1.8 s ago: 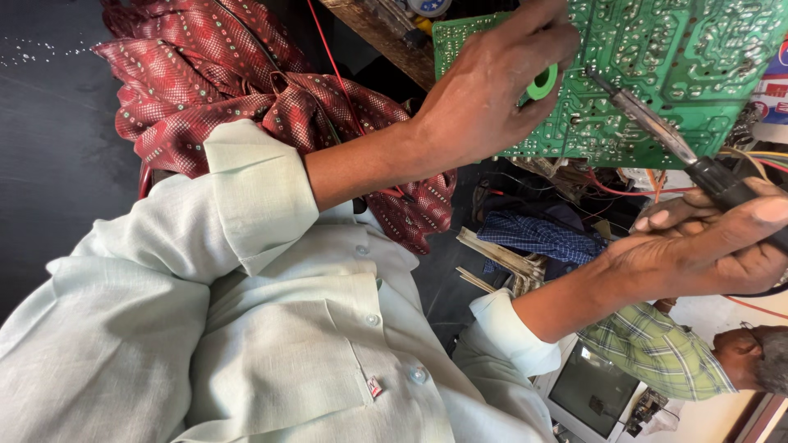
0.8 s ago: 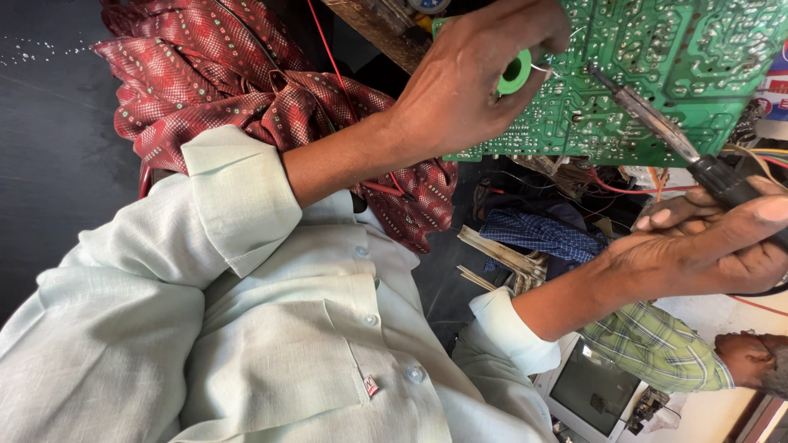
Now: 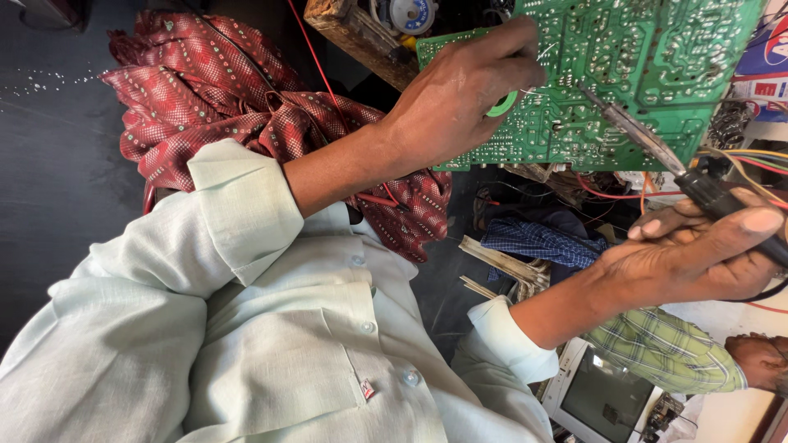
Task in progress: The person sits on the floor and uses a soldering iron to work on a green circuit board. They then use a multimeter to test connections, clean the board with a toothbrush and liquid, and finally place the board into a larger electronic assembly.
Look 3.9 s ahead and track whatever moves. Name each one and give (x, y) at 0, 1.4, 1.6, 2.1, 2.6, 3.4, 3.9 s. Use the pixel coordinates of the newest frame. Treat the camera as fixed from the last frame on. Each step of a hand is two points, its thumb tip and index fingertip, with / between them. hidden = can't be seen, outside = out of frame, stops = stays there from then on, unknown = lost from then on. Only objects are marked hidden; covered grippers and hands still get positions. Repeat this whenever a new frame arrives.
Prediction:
black-handled soldering iron: (687, 180) (675, 175) (672, 173) (670, 170) (665, 175) (663, 175) (666, 188)
green solder wire spool: (500, 102) (518, 85) stops
left hand: (498, 98)/(534, 77) (539, 84)/(544, 70) (536, 82)/(541, 72) (539, 86)/(543, 73) (540, 84)/(544, 73) (530, 89)/(540, 75) (530, 89)/(539, 73)
right hand: (773, 221)/(713, 207) (762, 220)/(713, 195) (758, 215)/(711, 194) (753, 213)/(707, 192) (740, 218)/(695, 198) (738, 219)/(701, 198) (744, 236)/(698, 211)

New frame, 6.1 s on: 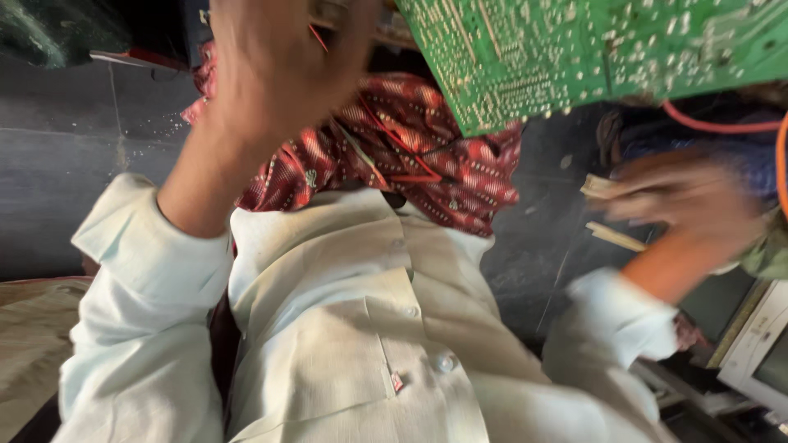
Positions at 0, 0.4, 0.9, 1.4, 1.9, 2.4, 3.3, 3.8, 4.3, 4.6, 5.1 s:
red multimeter probe: (410, 178) (424, 179) (442, 180) (478, 193) (584, 132) (593, 95) (584, 108) (591, 108) (566, 108) (580, 106) (608, 103)
left hand: (379, 29)/(373, 22) (410, 168)/(413, 149) (420, 194)/(427, 169) (433, 190)/(449, 163) (470, 73)/(471, 34) (503, 37)/outside outside outside outside outside outside
right hand: (579, 196)/(579, 162) (425, 177)/(416, 159) (459, 195)/(470, 176) (504, 194)/(491, 171) (561, 104)/(579, 76) (598, 39)/(611, 30) (591, 44)/(603, 16) (598, 37)/(601, 20) (577, 41)/(583, 18) (588, 37)/(594, 18) (604, 29)/(612, 8)

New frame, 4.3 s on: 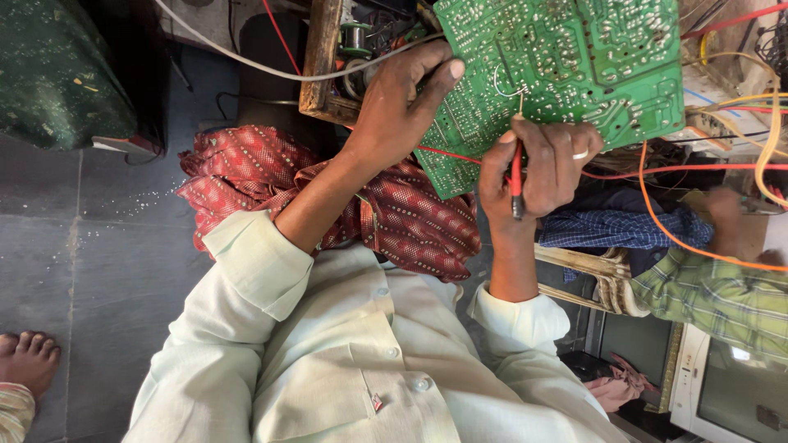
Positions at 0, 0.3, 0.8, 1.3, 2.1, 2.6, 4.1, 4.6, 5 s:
red multimeter probe: (517, 169) (525, 167) (543, 164) (538, 157) (536, 149) (369, 242) hidden hidden (382, 226)
power plug with black cord: hidden hidden hidden hidden hidden hidden (193, 105) (161, 139) outside
right hand: (516, 129)/(518, 116) (522, 127)/(525, 117) (532, 123)/(534, 112) (530, 117)/(533, 103) (522, 114)/(520, 105) (412, 267)/(394, 255) (383, 216)/(384, 208) (481, 216)/(480, 205) (440, 230)/(437, 216)

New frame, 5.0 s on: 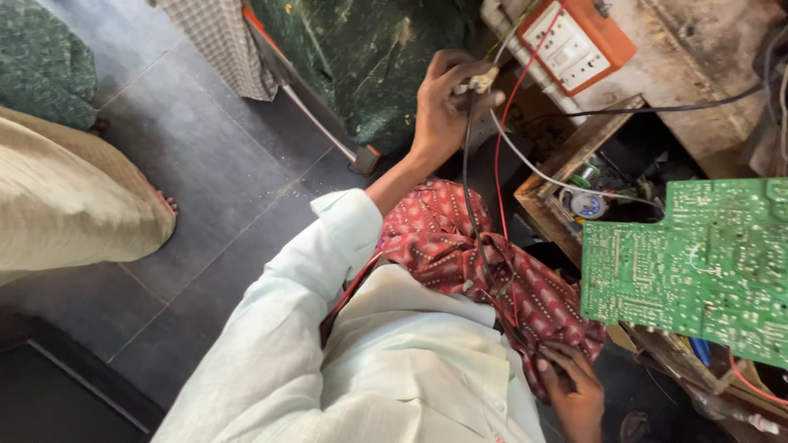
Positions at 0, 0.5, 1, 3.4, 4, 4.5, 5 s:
power plug with black cord: (475, 86) (517, 59) (522, 60) hidden hidden hidden hidden
left hand: (493, 96)/(483, 77) (527, 68)/(522, 48) (533, 70)/(526, 61) (246, 62)/(257, 56) (476, 150)/(471, 122) (532, 67)/(518, 60) (457, 113)/(458, 110)
right hand: (541, 362)/(545, 348) (537, 353)/(539, 338) (536, 353)/(537, 339) (546, 354)/(548, 337) (543, 357)/(564, 338) (560, 365)/(577, 352) (579, 368)/(590, 355)

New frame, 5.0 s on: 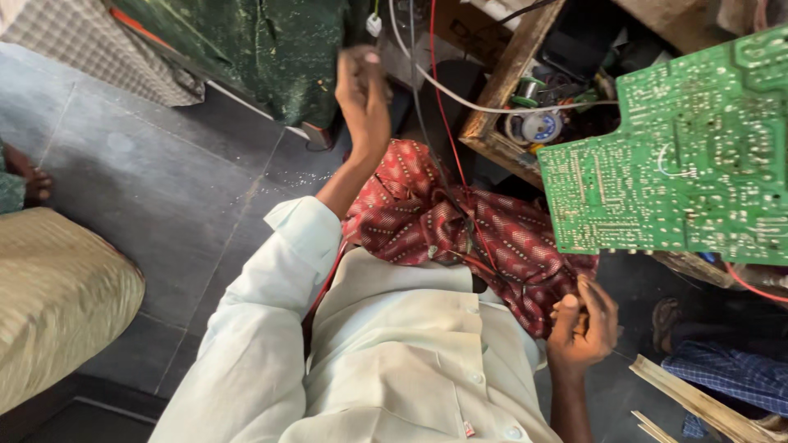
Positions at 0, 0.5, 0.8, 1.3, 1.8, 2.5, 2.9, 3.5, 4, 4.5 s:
grey and black multimeter probe: hidden hidden hidden hidden (415, 225) (516, 267) (603, 306) (679, 287) (694, 273) (674, 254)
left hand: (373, 57)/(373, 52) (402, 45)/(380, 12) (408, 10)/outside (380, 109)/(375, 114) (395, 219)/(405, 219) (471, 311)/(511, 275) (537, 271)/(556, 256) (570, 147)/(577, 123) (618, 81)/(638, 64) (591, 104)/(607, 74)
right hand: (571, 295)/(580, 279) (565, 293)/(569, 279) (558, 286)/(564, 272) (546, 284)/(546, 270) (427, 242)/(432, 202) (509, 265)/(522, 261) (581, 303)/(631, 292) (675, 249)/(703, 242) (690, 236)/(718, 224) (673, 212)/(690, 217)

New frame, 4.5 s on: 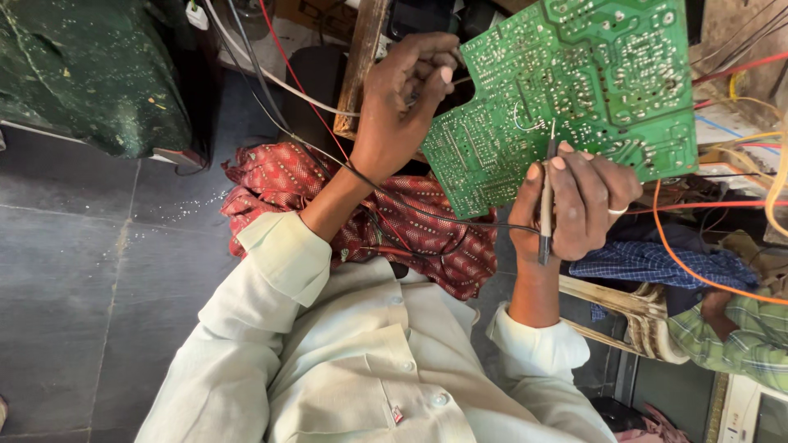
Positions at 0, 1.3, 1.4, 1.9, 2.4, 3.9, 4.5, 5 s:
grey and black multimeter probe: (547, 199) (512, 244) (514, 238) (536, 227) (544, 218) (537, 217) stops
left hand: (447, 72)/(453, 41) (445, 99)/(450, 74) (445, 99)/(450, 77) (443, 103)/(450, 78) (445, 104)/(452, 80) stops
right hand: (537, 162)/(550, 164) (500, 209)/(514, 205) (502, 207)/(517, 203) (533, 202)/(549, 188) (538, 190)/(558, 179) (532, 183)/(553, 173) (528, 184)/(549, 174) (523, 182)/(542, 176)

